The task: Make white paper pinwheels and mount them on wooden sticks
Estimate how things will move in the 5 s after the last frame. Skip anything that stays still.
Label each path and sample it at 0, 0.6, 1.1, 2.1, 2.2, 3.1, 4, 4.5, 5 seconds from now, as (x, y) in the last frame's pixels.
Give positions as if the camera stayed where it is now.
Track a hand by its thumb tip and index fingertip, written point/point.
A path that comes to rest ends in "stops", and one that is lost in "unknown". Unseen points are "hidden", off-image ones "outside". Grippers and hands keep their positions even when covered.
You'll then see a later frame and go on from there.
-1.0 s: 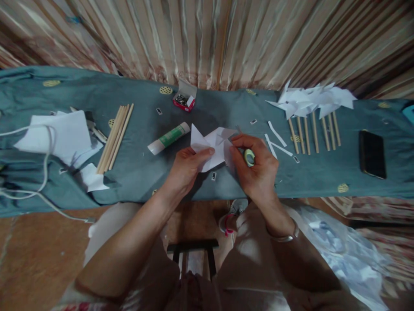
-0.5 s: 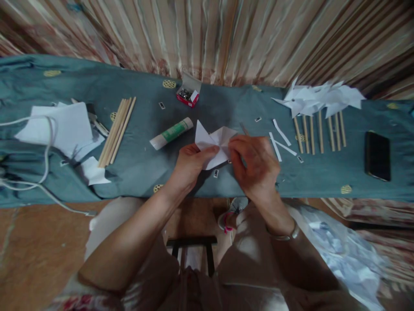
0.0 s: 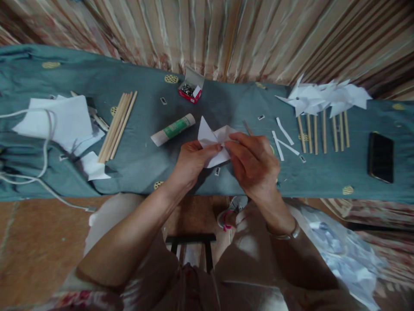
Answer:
left hand: (225, 148)/(222, 145) (224, 147)/(222, 148) (223, 148)/(221, 147) (223, 146)/(221, 147) (222, 145)/(219, 148) (230, 150)/(224, 151) (229, 153)/(224, 153) (225, 153)/(222, 153) (214, 138)/(213, 138)
right hand: (233, 152)/(220, 145) (231, 153)/(217, 147) (231, 153)/(216, 149) (231, 155)/(217, 149) (233, 155)/(220, 146) (226, 150)/(234, 133) (225, 150)/(231, 140) (224, 151)/(230, 142) (241, 136)/(237, 137)

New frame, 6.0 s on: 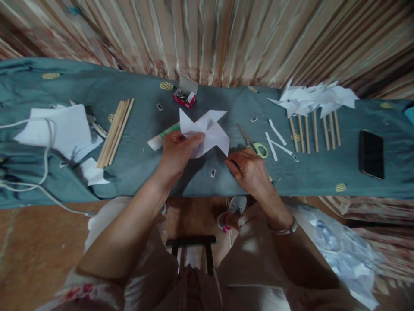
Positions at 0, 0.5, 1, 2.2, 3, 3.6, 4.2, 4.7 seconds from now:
white paper pinwheel: (205, 133) (205, 133) (206, 134) (209, 136) (220, 151) stops
left hand: (205, 135)/(204, 134) (205, 135)/(204, 135) (206, 135)/(206, 135) (208, 138)/(209, 138) (223, 154)/(221, 151) (221, 154)/(221, 153) (222, 158)/(221, 156) (224, 158)/(221, 156)
right hand: (226, 161)/(222, 165) (220, 166)/(217, 170) (227, 166)/(222, 165) (229, 169)/(225, 173) (226, 158)/(224, 160) stops

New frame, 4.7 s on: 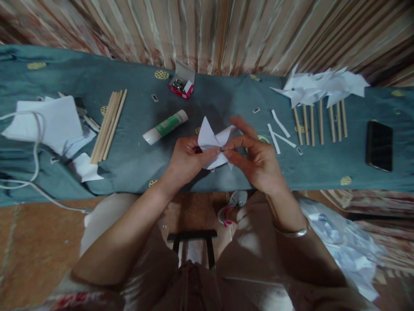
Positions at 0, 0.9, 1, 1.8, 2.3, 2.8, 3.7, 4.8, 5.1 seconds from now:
left hand: (223, 151)/(220, 149) (222, 152)/(219, 150) (222, 152)/(219, 150) (228, 152)/(220, 147) (227, 152)/(220, 147) (230, 154)/(222, 154) (227, 151)/(220, 150) stops
right hand: (224, 153)/(225, 153) (223, 154)/(225, 154) (223, 155)/(225, 154) (223, 152)/(224, 149) (227, 149)/(225, 144) (224, 153)/(224, 149) (222, 152)/(222, 146) stops

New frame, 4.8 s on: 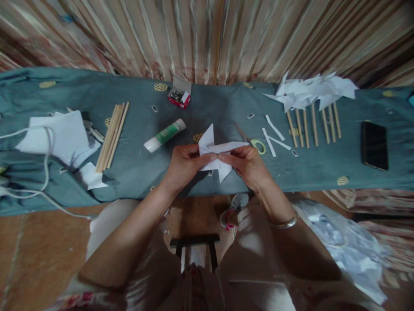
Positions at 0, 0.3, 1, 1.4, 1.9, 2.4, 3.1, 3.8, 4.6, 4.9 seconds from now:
left hand: (220, 156)/(215, 155) (222, 156)/(215, 155) (220, 155)/(216, 151) (221, 156)/(215, 149) (222, 157)/(215, 151) (220, 160)/(215, 154) (218, 162)/(211, 156) (223, 164)/(216, 154) (219, 156)/(211, 145) (216, 155)/(209, 146)
right hand: (216, 157)/(216, 153) (215, 157)/(217, 154) (217, 155)/(215, 150) (216, 155)/(215, 148) (215, 157)/(216, 151) (214, 159)/(216, 159) (211, 164)/(218, 163) (218, 164)/(220, 164) (212, 149)/(215, 150) (210, 149)/(213, 151)

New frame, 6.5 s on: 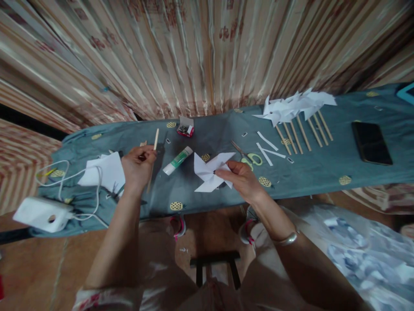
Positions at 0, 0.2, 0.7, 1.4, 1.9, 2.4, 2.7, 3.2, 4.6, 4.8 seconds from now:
white paper pinwheel: (213, 171) (217, 175) (216, 172) (217, 172) (217, 172) (216, 173) (216, 172) (221, 166) (206, 193) (205, 192)
metal thumbtack: (214, 172) (218, 176) hidden hidden hidden hidden hidden hidden (206, 193) (206, 191)
wooden stick: (153, 159) (195, 175) (212, 180) (212, 181) (213, 182) (213, 182) (214, 181) (212, 183) (206, 230) (209, 226)
left hand: (157, 153)/(158, 151) (198, 166)/(196, 165) (218, 177)/(217, 178) (218, 183)/(213, 184) (218, 184)/(213, 185) (219, 182)/(213, 185) (219, 182)/(213, 186) (219, 180)/(214, 187) (213, 216)/(208, 209) (213, 215)/(211, 207)
right hand: (215, 173)/(215, 171) (217, 176)/(216, 173) (222, 175)/(220, 172) (229, 173)/(221, 163) (229, 171)/(223, 164) (228, 172)/(222, 166) (229, 171)/(223, 165) (227, 167)/(224, 162) (208, 193)/(208, 195) (208, 192)/(207, 193)

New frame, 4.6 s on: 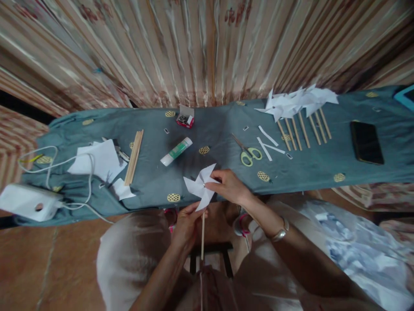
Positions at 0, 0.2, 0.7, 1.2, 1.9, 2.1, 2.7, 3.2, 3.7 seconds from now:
white paper pinwheel: (204, 185) (203, 184) (204, 185) (204, 185) (204, 184) (203, 184) (204, 185) (203, 183) (212, 153)
metal thumbtack: (204, 185) (204, 183) hidden hidden hidden hidden hidden hidden (212, 153)
wooden stick: (203, 221) (206, 217) (207, 218) (207, 219) (209, 218) (209, 217) (209, 217) (209, 219) (213, 193)
left hand: (211, 208)/(206, 201) (211, 206)/(208, 199) (209, 205)/(207, 201) (210, 205)/(208, 204) (211, 205)/(208, 203) (211, 204)/(208, 202) (211, 204)/(208, 201) (212, 205)/(209, 201) (218, 178)/(212, 177)
right hand: (206, 184)/(206, 187) (206, 184)/(205, 185) (207, 184)/(209, 184) (207, 184)/(211, 185) (207, 184)/(213, 183) (207, 185)/(213, 183) (208, 184)/(211, 183) (204, 183)/(216, 180) (231, 132)/(224, 148)

